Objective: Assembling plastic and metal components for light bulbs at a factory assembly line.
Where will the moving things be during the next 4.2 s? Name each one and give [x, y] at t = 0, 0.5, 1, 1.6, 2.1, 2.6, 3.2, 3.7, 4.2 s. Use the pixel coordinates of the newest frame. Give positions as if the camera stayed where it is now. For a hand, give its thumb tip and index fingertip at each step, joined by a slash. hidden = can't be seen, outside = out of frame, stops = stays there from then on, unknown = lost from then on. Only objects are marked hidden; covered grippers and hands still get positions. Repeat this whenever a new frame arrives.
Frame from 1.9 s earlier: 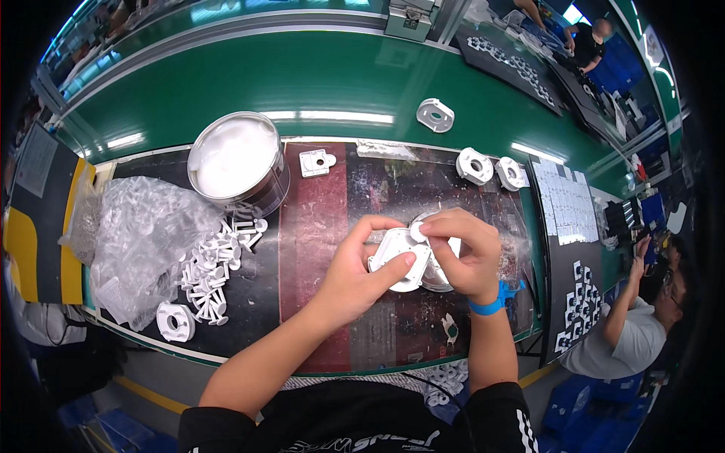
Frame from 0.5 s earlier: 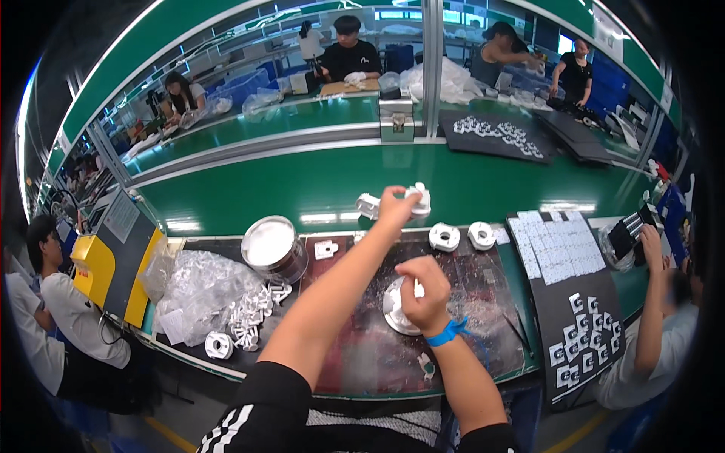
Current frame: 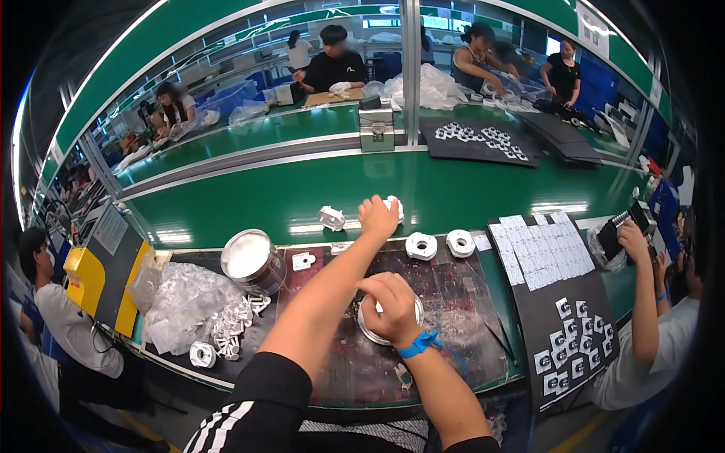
white plastic housing with metal plate fitted: [393, 211] [248, 223] stops
white plastic housing: [332, 217] [342, 242] [353, 270] [329, 280] [325, 282] [324, 284] [301, 277] [310, 281] [317, 284]
square metal plate with black socket: hidden hidden hidden hidden [563, 362] [535, 346] [334, 283] [341, 286] [357, 275]
white plastic pin: [392, 199] [354, 204] stops
left hand: [394, 204]/[378, 200] [331, 220]/[336, 206] [356, 301]/[342, 270] [323, 279]/[335, 271] [317, 274]/[337, 272] [340, 288]/[340, 277] [333, 285]/[320, 268] [333, 291]/[331, 278] [336, 292]/[337, 281]
right hand: [375, 291]/[365, 284] [386, 280]/[378, 272] [372, 274]/[372, 251] [397, 272]/[395, 262] [554, 360]/[566, 356] [530, 350]/[536, 343] [347, 297]/[343, 274] [344, 304]/[354, 266] [356, 293]/[359, 262]

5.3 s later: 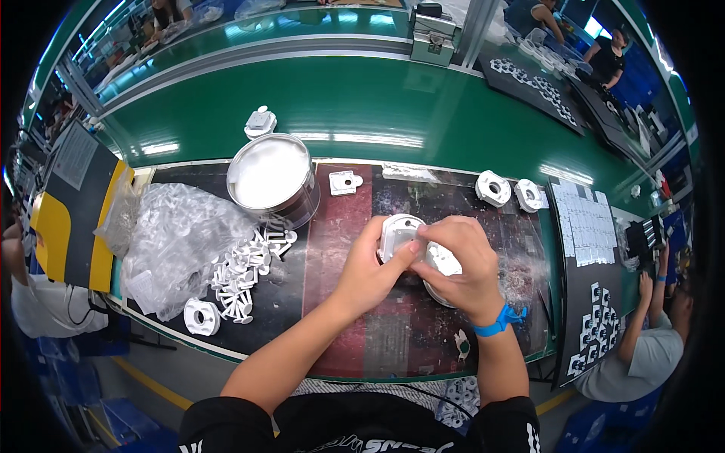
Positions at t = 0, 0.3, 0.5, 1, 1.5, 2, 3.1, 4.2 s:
white plastic housing: [401, 239] [406, 241] [408, 237] [411, 244] [406, 238] [393, 216] [382, 206] [381, 209]
square metal plate with black socket: [406, 242] [414, 245] [415, 242] [418, 247] [410, 242] [392, 218] [382, 205] [381, 210]
left hand: [416, 245]/[405, 227] [405, 234]/[400, 221] [407, 232]/[400, 216] [412, 239]/[406, 224] [412, 237]/[402, 218] [397, 210]/[387, 197] [379, 199]/[376, 191] [379, 202]/[376, 193]
right hand: [420, 263]/[427, 231] [420, 262]/[433, 228] [421, 262]/[432, 232] [425, 263]/[436, 230] [419, 258]/[431, 231] [434, 267]/[435, 261] [469, 275]/[479, 259] [447, 267]/[450, 262]

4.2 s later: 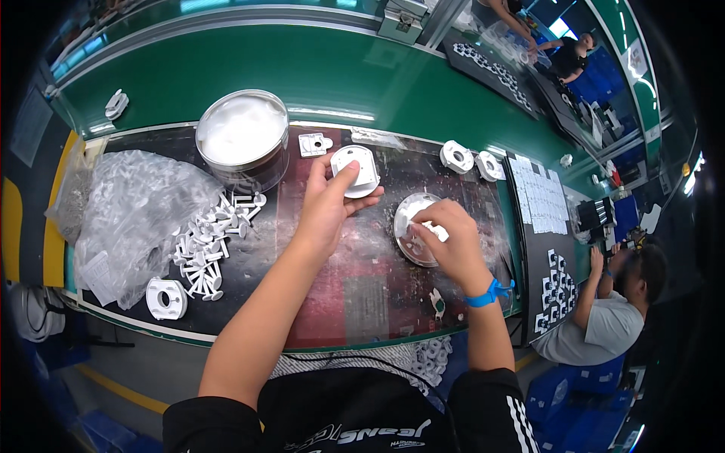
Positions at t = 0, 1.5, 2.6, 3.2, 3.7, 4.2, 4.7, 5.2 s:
white plastic housing: [355, 171] [358, 187] [409, 244] [406, 246] [398, 235] [363, 186] [359, 98] [288, 76]
square metal plate with black socket: [356, 171] [360, 186] [411, 242] [410, 243] [402, 234] [364, 186] [362, 95] [336, 86]
white plastic pin: [431, 229] [423, 229] [433, 199] [436, 209] [417, 211] [373, 168] [368, 85] [342, 77]
left hand: [354, 163]/[348, 155] [363, 170]/[357, 159] [420, 231]/[415, 213] [415, 224]/[415, 217] [411, 218]/[408, 208] [386, 180]/[377, 157] [380, 86]/[363, 84] [394, 63]/[390, 51]
right hand: [419, 229]/[422, 223] [413, 236]/[416, 228] [439, 202]/[438, 189] [433, 214]/[443, 198] [434, 211]/[422, 200] [450, 183]/[449, 169] [443, 190]/[445, 180] [444, 191]/[452, 184]

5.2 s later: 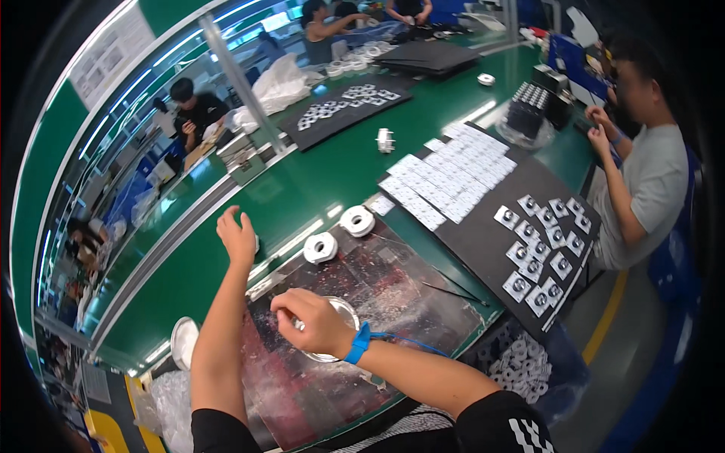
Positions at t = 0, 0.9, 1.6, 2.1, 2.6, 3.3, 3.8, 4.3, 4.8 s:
white plastic housing: [385, 140] [351, 153] [259, 322] [292, 352] [267, 323] [272, 316] [250, 335] [254, 340] [254, 341]
square metal plate with black socket: [255, 243] [223, 260] stops
white plastic pin: [253, 233] [221, 251] [221, 251] [221, 251] [221, 251] [221, 251] hidden hidden hidden
white plastic pin: hidden hidden hidden hidden hidden hidden [281, 398] [300, 402] [300, 402]
left hand: [247, 215]/[240, 208] [357, 161]/[349, 157] [269, 360]/[236, 315] [277, 355]/[279, 333] [265, 332]/[253, 313] [261, 324]/[255, 310] [247, 337]/[242, 321] [252, 341]/[249, 323] [256, 342]/[250, 324]
right hand: [285, 312]/[280, 307] [324, 281]/[323, 270] [273, 338]/[269, 306] [300, 363]/[263, 337] [270, 379]/[257, 375] [231, 407]/[230, 403] [311, 389]/[307, 381] [526, 281]/[540, 270] [510, 287]/[521, 277]

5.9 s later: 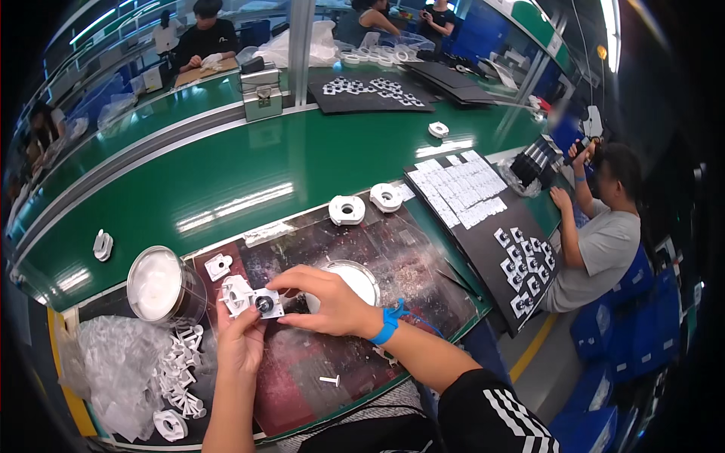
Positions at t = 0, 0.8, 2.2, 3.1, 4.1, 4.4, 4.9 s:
white plastic housing: [237, 296] [248, 296] [277, 303] [279, 303] [251, 293] [252, 294] [259, 297]
square metal plate with black socket: [267, 304] [294, 279] [285, 303] [283, 302] [250, 290] [251, 292] [258, 295]
white plastic pin: [331, 381] [331, 381] [331, 381] [331, 381] [331, 381] [311, 369] [335, 280]
left hand: [257, 309]/[230, 280] [248, 300]/[237, 279] [286, 306]/[269, 279] [275, 301]/[270, 280] [240, 289]/[242, 272] [249, 292]/[243, 275] [257, 295]/[250, 278]
right hand: [287, 318]/[275, 286] [299, 304]/[295, 253] [298, 316]/[285, 283] [296, 314]/[288, 283] [334, 379]/[328, 362] [318, 371]/[316, 364] [335, 276]/[337, 271]

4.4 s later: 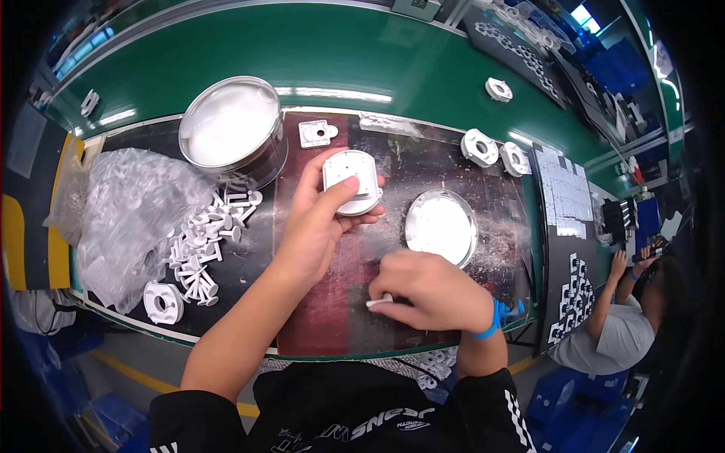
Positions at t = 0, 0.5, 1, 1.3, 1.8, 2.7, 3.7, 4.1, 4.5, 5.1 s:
white plastic housing: [351, 182] [356, 189] [357, 188] [356, 189] [358, 190] [393, 230] [402, 243] [398, 240] [393, 220] [406, 89]
square metal plate with black socket: [351, 179] [356, 186] [357, 186] [356, 186] [358, 188] [395, 229] [405, 241] [402, 238] [396, 221] [406, 83]
white plastic pin: [379, 301] [454, 213] [438, 207] [426, 217] [417, 226] [441, 195] [426, 197] [418, 211] [411, 200] [413, 74]
left hand: [354, 179]/[348, 155] [360, 187]/[353, 162] [362, 187]/[354, 161] [361, 189]/[353, 161] [363, 188]/[354, 162] [408, 239]/[404, 201] [414, 239]/[417, 217] [404, 235]/[416, 214] [402, 227]/[399, 178] [417, 87]/[389, 72]
right hand: [381, 305]/[385, 296] [451, 208]/[456, 204] [444, 212]/[447, 200] [435, 221]/[437, 214] [427, 229]/[429, 224] [446, 210]/[443, 180] [430, 200]/[434, 187] [430, 214]/[424, 202] [448, 186]/[445, 166] [454, 187]/[451, 177]

